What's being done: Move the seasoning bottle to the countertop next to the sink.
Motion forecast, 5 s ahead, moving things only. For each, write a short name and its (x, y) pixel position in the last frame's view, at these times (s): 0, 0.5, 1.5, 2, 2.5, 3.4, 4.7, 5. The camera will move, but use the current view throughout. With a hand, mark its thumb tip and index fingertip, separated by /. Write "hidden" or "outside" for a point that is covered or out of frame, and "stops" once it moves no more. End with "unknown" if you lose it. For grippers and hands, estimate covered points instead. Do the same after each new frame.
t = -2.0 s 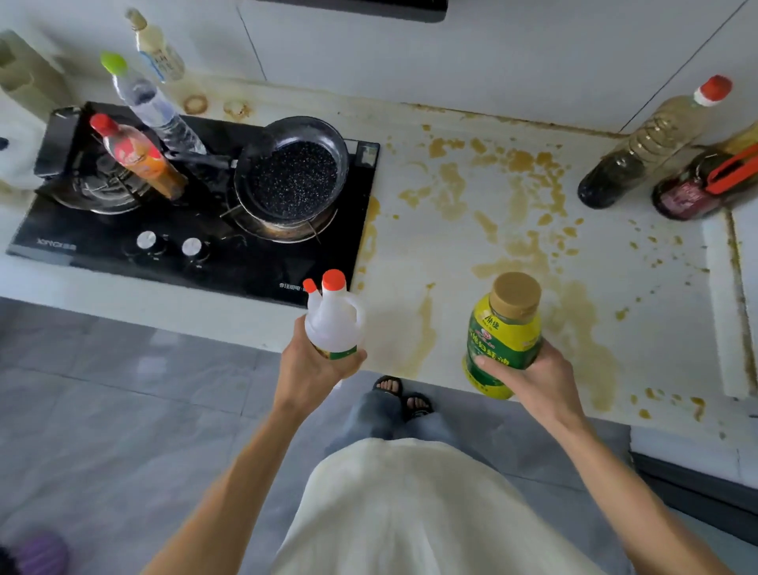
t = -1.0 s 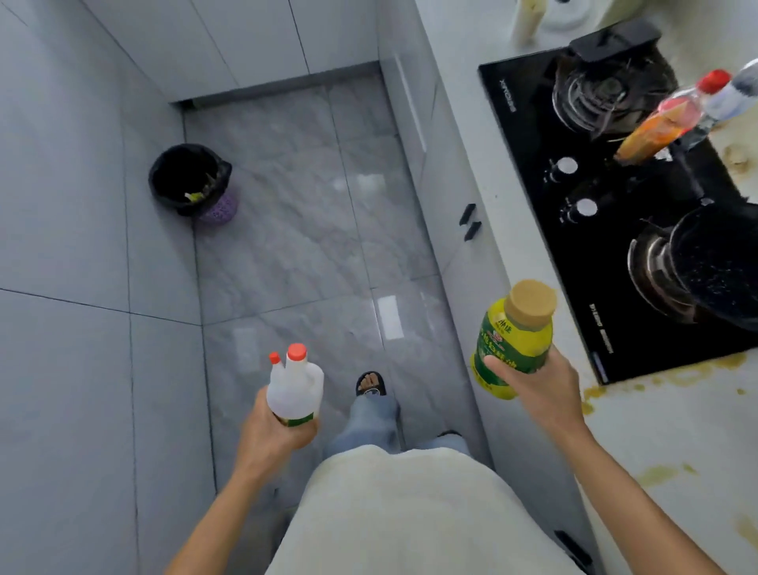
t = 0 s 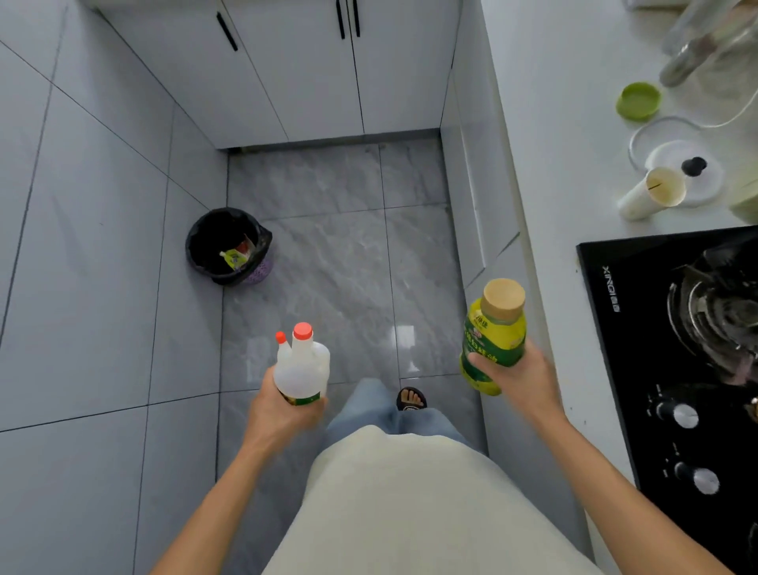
white plastic jug with two red caps: (301, 369) (291, 269) (305, 115) (327, 24) outside outside outside outside
yellow-green bottle with gold cap: (494, 338) (472, 230) (465, 56) (463, 14) outside outside outside outside
left hand: (319, 406)/(303, 392) (302, 274)/(288, 268) (318, 96)/(307, 95) outside outside outside outside outside
right hand: (471, 356)/(492, 338) (444, 227)/(464, 216) (442, 29)/(459, 23) outside outside outside outside outside

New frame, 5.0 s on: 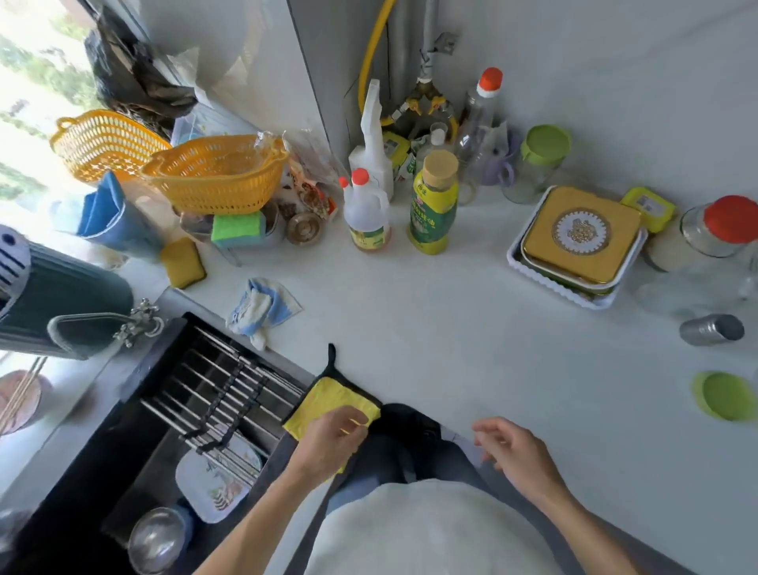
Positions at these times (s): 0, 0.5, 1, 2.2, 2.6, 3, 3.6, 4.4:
left hand: (361, 431)/(368, 427) (362, 481)/(370, 490) (518, 574)/outside outside outside outside outside outside
right hand: (483, 439)/(473, 436) (521, 541)/(514, 537) outside outside outside outside outside outside

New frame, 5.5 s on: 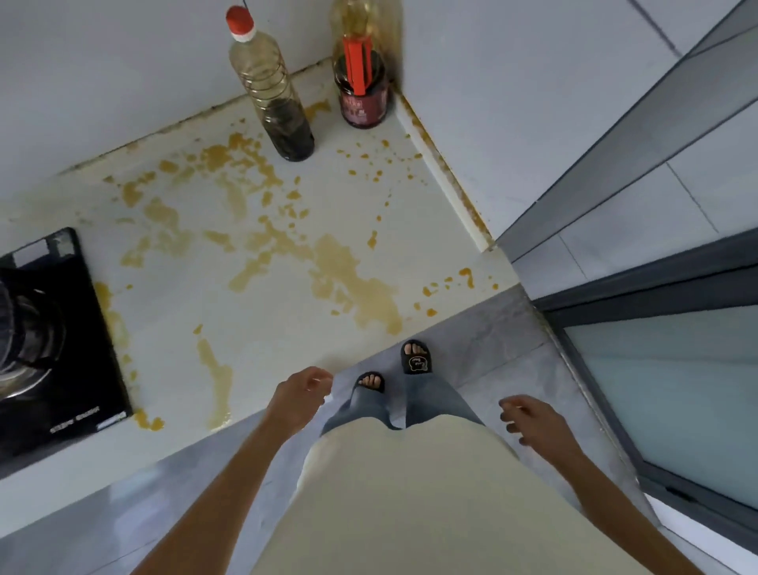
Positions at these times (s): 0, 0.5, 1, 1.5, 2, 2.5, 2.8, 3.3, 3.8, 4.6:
clear ribbed bottle with red cap and dark liquid: (270, 89) (270, 89) (270, 89) (272, 97) (274, 94) (263, 110) (250, 160) (280, 286) (266, 394) outside
soy sauce bottle with red handle and gold cap: (361, 65) (361, 65) (361, 65) (369, 69) (369, 71) (377, 89) (405, 133) (454, 261) (452, 295) (283, 422)
left hand: (322, 385)/(332, 387) (325, 387)/(334, 384) (317, 213)/(315, 205) (298, 119)/(252, 105) (309, 108)/(269, 93) (298, 126)/(258, 105) (290, 173)/(247, 150) (318, 303)/(280, 280) (308, 395)/(262, 385) outside
right hand: (506, 408)/(500, 409) (450, 269)/(445, 268) (386, 156)/(400, 136) (360, 63)/(375, 40) (337, 69)/(355, 43) (346, 77)/(366, 53) (371, 115)/(395, 91) (420, 263)/(432, 222) (423, 322)/(423, 281) (241, 541)/(209, 514)

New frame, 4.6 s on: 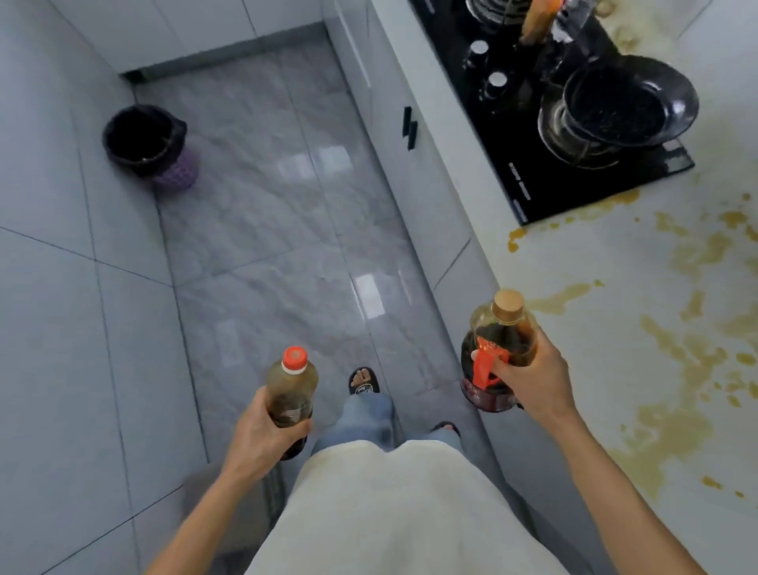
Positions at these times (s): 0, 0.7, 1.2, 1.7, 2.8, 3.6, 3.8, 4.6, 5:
clear ribbed bottle with red cap and dark liquid: (291, 397) (226, 198) (176, 164) (162, 25) outside outside outside outside outside
soy sauce bottle with red handle and gold cap: (497, 354) (421, 209) (335, 65) (321, 18) outside outside outside outside outside
left hand: (310, 428)/(288, 395) (251, 220)/(227, 205) (205, 183)/(180, 171) (183, 41)/(162, 32) outside outside outside outside outside
right hand: (478, 356)/(500, 326) (411, 218)/(423, 189) (324, 72)/(338, 46) (311, 21)/(326, 6) outside outside outside outside outside

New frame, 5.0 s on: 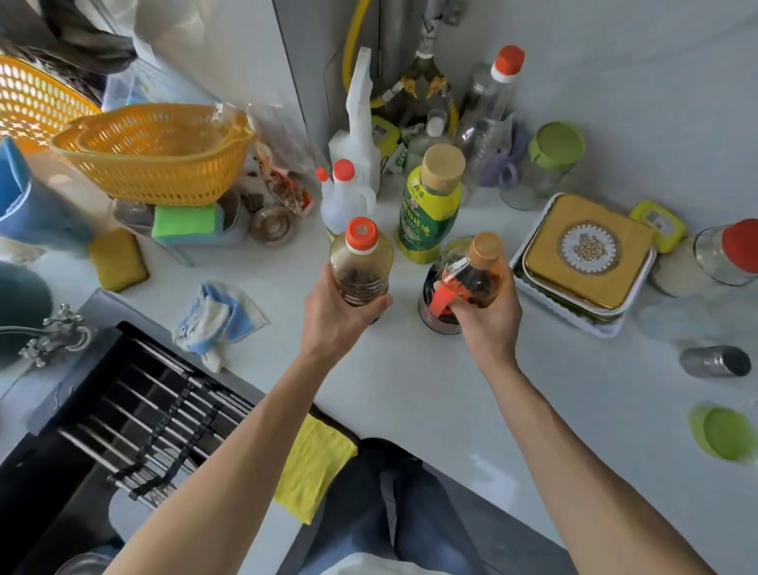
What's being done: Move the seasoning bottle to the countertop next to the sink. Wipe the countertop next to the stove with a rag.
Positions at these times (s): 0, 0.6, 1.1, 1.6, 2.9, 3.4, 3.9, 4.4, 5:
yellow rag with black trim: (313, 465) (313, 465) (313, 465) (301, 449) outside outside outside outside outside
left hand: (389, 300)/(356, 265) (343, 355)/(322, 323) (256, 562)/(251, 532) (280, 524)/(250, 492) outside outside outside outside outside
right hand: (434, 289)/(474, 256) (466, 354)/(485, 319) (342, 506)/(331, 473) (263, 506)/(274, 431) outside outside outside outside outside

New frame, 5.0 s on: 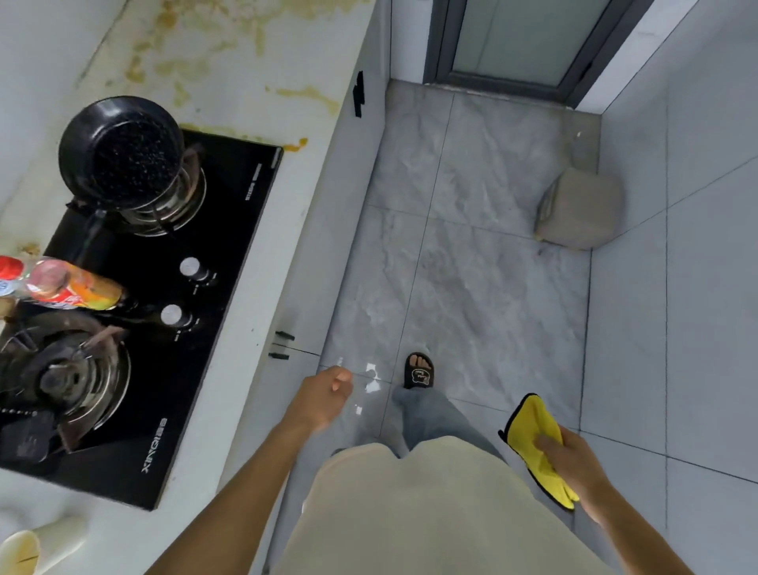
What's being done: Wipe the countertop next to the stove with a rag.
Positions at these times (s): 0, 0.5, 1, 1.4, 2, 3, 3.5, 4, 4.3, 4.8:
yellow rag with black trim: (539, 449) (464, 239) (448, 169) (449, 127) (294, 81) (305, 89) (303, 119) (237, 102) (286, 115) (237, 108)
left hand: (346, 379)/(351, 380) (319, 364)/(322, 367) (324, 223)/(330, 239) (329, 182)/(334, 183) (325, 168)/(300, 163) (326, 177)/(298, 163) stops
right hand: (539, 445)/(534, 443) (472, 241)/(479, 248) (456, 176)/(460, 172) (454, 127)/(462, 133) (311, 90)/(286, 88) (311, 113)/(289, 106) (310, 143)/(290, 134) (241, 123)/(222, 122) (304, 141)/(276, 138) (241, 133)/(217, 121)

